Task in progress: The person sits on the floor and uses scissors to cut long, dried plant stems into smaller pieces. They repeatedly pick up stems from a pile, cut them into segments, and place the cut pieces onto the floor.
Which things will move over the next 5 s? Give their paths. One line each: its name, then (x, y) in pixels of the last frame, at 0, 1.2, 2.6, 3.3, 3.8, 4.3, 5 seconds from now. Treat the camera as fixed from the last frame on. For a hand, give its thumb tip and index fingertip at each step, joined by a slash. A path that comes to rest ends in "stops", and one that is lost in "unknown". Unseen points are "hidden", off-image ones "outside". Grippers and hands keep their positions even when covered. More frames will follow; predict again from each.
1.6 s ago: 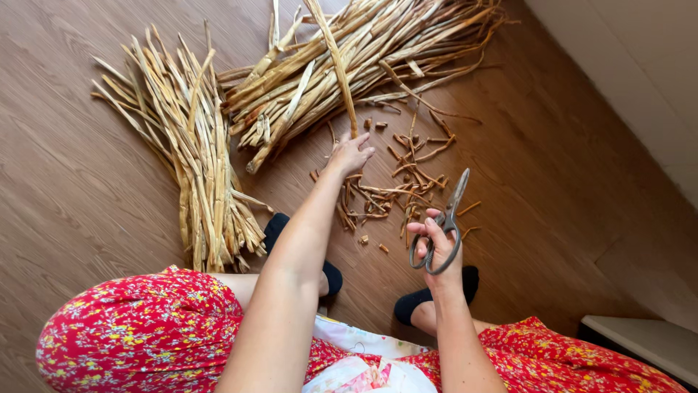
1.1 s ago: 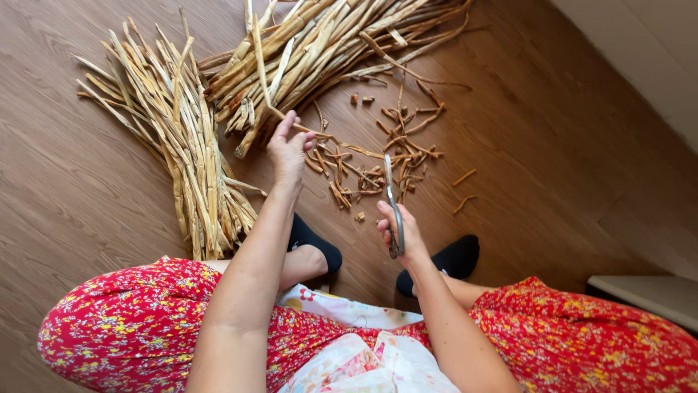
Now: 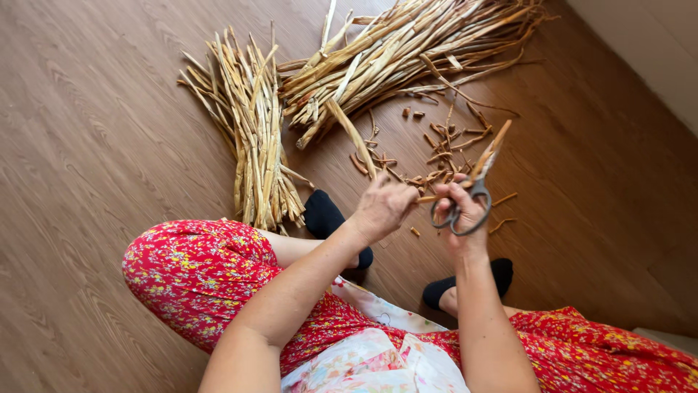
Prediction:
metal scissors: (472, 193) (502, 192) (435, 192) (433, 190) (425, 194) (428, 192) (442, 198)
dried stem with thin brown tip: (376, 177) (248, 144) hidden hidden hidden hidden hidden
tapered dried stem: hidden hidden (319, 118) (226, 142) stops
left hand: (416, 204)/(413, 199) (251, 173)/(244, 179) (367, 131)/(365, 132) (273, 131)/(271, 127) (329, 129)/(329, 116) (376, 154)/(382, 157) (377, 161)/(373, 157)
right hand: (455, 185)/(460, 178) (493, 182)/(493, 180) (421, 191)/(417, 190) (424, 188)/(419, 189) (415, 190)/(412, 191) (419, 189)/(414, 192) (433, 197)/(429, 190)

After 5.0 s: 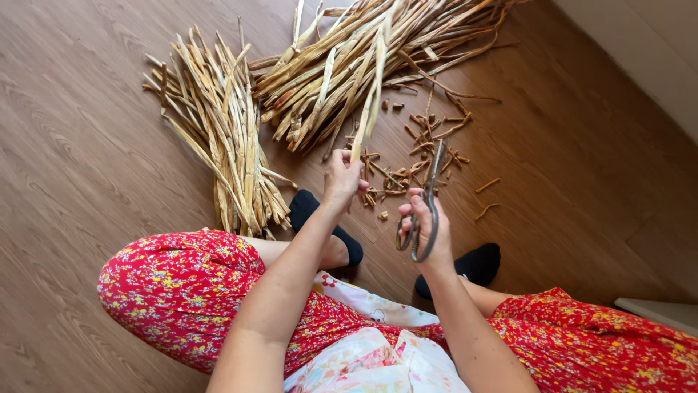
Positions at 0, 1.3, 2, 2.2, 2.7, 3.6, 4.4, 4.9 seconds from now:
metal scissors: (426, 199) (423, 188) (415, 187) (419, 187) (421, 196) (416, 193) (412, 195) (418, 190)
bunch of long pale dried stems: (374, 93) (379, 108) (392, 108) (395, 112) (407, 118) (402, 115) (399, 127) (400, 134)
left hand: (359, 164)/(354, 160) (397, 169)/(399, 165) (341, 161)/(333, 155) (363, 162)/(364, 162) (401, 218)/(411, 209) (333, 154)/(337, 151) (384, 191)/(386, 198) (395, 185)/(400, 194)
right hand: (418, 198)/(414, 191) (406, 191)/(409, 185) (397, 196)/(404, 191) (400, 194)/(407, 191) (406, 196)/(411, 192) (398, 198)/(401, 192) (396, 199)/(399, 195) (406, 194)/(404, 197)

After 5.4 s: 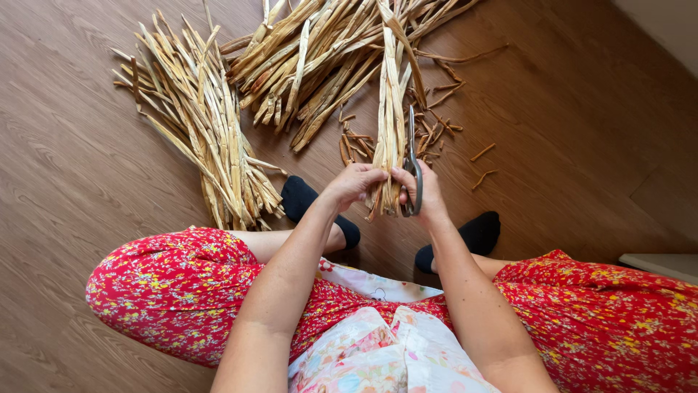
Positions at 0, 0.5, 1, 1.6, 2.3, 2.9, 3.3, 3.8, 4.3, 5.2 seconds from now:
metal scissors: (412, 163) (415, 161) (424, 157) (416, 165) (415, 165) (433, 158) (426, 175) (426, 179) (411, 174) (407, 174)
bunch of long pale dried stems: (392, 104) (395, 104) (400, 109) (403, 105) (392, 79) (371, 91) (365, 97) (360, 95) (362, 108) (393, 151)
left hand: (385, 171)/(389, 177) (355, 145)/(357, 151) (392, 174)/(388, 169) (391, 168)/(404, 142) (376, 153)/(382, 143) (360, 138)/(364, 142) (356, 143)/(360, 139) (353, 136)/(355, 136) (375, 152)/(372, 148) (375, 143)/(383, 131)
right hand: (395, 169)/(398, 169) (397, 168)/(395, 166) (403, 163)/(402, 164) (394, 174)/(390, 173) (414, 159)/(399, 164) (417, 168)/(420, 148) (407, 186)/(413, 156) (403, 189)/(415, 161) (395, 188)/(402, 171) (383, 188)/(389, 173)

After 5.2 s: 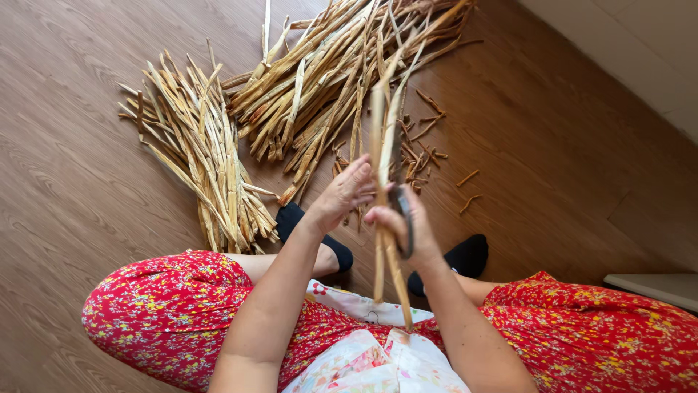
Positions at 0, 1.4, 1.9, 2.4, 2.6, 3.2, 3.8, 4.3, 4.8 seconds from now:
metal scissors: (398, 196) (412, 190) (407, 190) (429, 181) (428, 178) (485, 166) (447, 167) (436, 174) (420, 181)
bunch of long pale dried stems: (384, 175) (283, 198) (292, 198) (305, 203) (359, 217) (201, 153) hidden hidden hidden
pair of thin dried stems: (357, 124) (357, 124) (357, 124) (357, 124) (357, 124) (357, 124) (357, 124) (359, 107) (347, 109)
left hand: (367, 167)/(374, 156) (316, 180)/(326, 178) (330, 180)/(338, 180) (344, 173)/(351, 170) (394, 198)/(396, 194) (186, 102)/(203, 100) (272, 136)/(277, 128) (357, 190)/(361, 184) (346, 147)/(352, 154)
right hand: (376, 210)/(381, 195) (401, 192)/(399, 193) (398, 197)/(396, 191) (409, 182)/(413, 179) (401, 185)/(411, 173) (463, 161)/(471, 154) (428, 169)/(434, 163) (419, 175)/(424, 170) (402, 193)/(407, 177)

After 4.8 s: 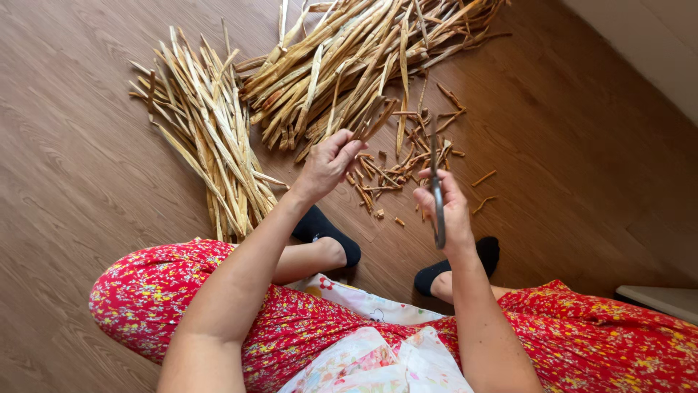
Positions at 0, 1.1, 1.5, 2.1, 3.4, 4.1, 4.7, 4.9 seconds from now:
metal scissors: (435, 182) (435, 180) (455, 171) (437, 173) (419, 189) (415, 196) (437, 181) (441, 176)
pair of thin dried stems: (365, 109) (349, 142) (352, 159) (357, 184) (292, 180) (309, 200) (347, 217) (362, 218)
left hand: (359, 143)/(365, 150) (368, 172)/(376, 172) (368, 165)/(376, 162) (398, 198)/(404, 183) (327, 142)/(340, 143) (355, 160)/(360, 167) (393, 192)/(389, 194) (409, 204)/(404, 202)
right hand: (416, 194)/(422, 177) (409, 189)/(418, 176) (424, 178)/(438, 161) (410, 185)/(422, 166) (409, 202)/(405, 186) (402, 205)/(403, 198) (412, 191)/(424, 179) (413, 185)/(429, 171)

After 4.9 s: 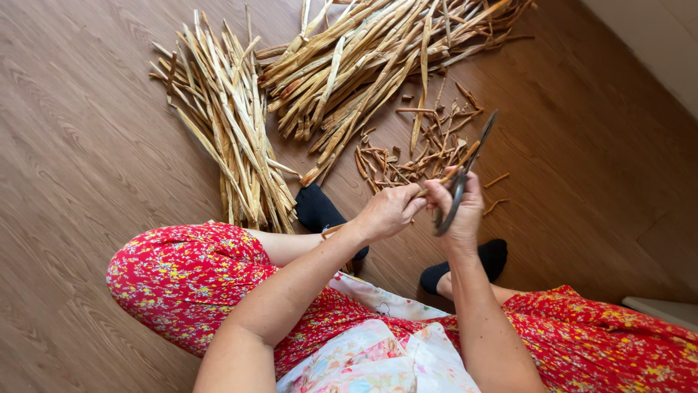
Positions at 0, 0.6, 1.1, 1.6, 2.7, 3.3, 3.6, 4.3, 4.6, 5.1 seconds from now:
metal scissors: (461, 175) (493, 170) (477, 167) (460, 172) (444, 179) (450, 180) (452, 174) (430, 133) (429, 146) (410, 172)
pair of thin dried stems: (387, 210) (206, 98) hidden hidden hidden hidden hidden hidden hidden hidden
small bunch of bent dried stems: hidden (359, 116) (359, 116) (375, 104) (440, 112) (378, 121) (378, 95) (369, 86) (368, 91) (396, 112)
long flat dried stem: (424, 69) (424, 69) (424, 69) (424, 69) (424, 69) (424, 69) (424, 69) (444, 39) (451, 57) (445, 87)
left hand: (426, 200)/(421, 198) (204, 76)/(216, 75) (284, 117)/(281, 109) (338, 155)/(332, 145) (414, 215)/(410, 224) (339, 172)/(326, 163) (344, 131)/(342, 135) (344, 132)/(354, 139) (353, 135)/(365, 139) (392, 167)/(396, 170)
right hand: (433, 182)/(449, 169) (465, 172)/(479, 160) (453, 173)/(464, 161) (438, 178)/(447, 168) (421, 183)/(430, 178) (433, 180)/(438, 179) (433, 174)/(440, 172) (419, 143)/(436, 136) (412, 147)/(424, 142) (391, 179)/(406, 171)

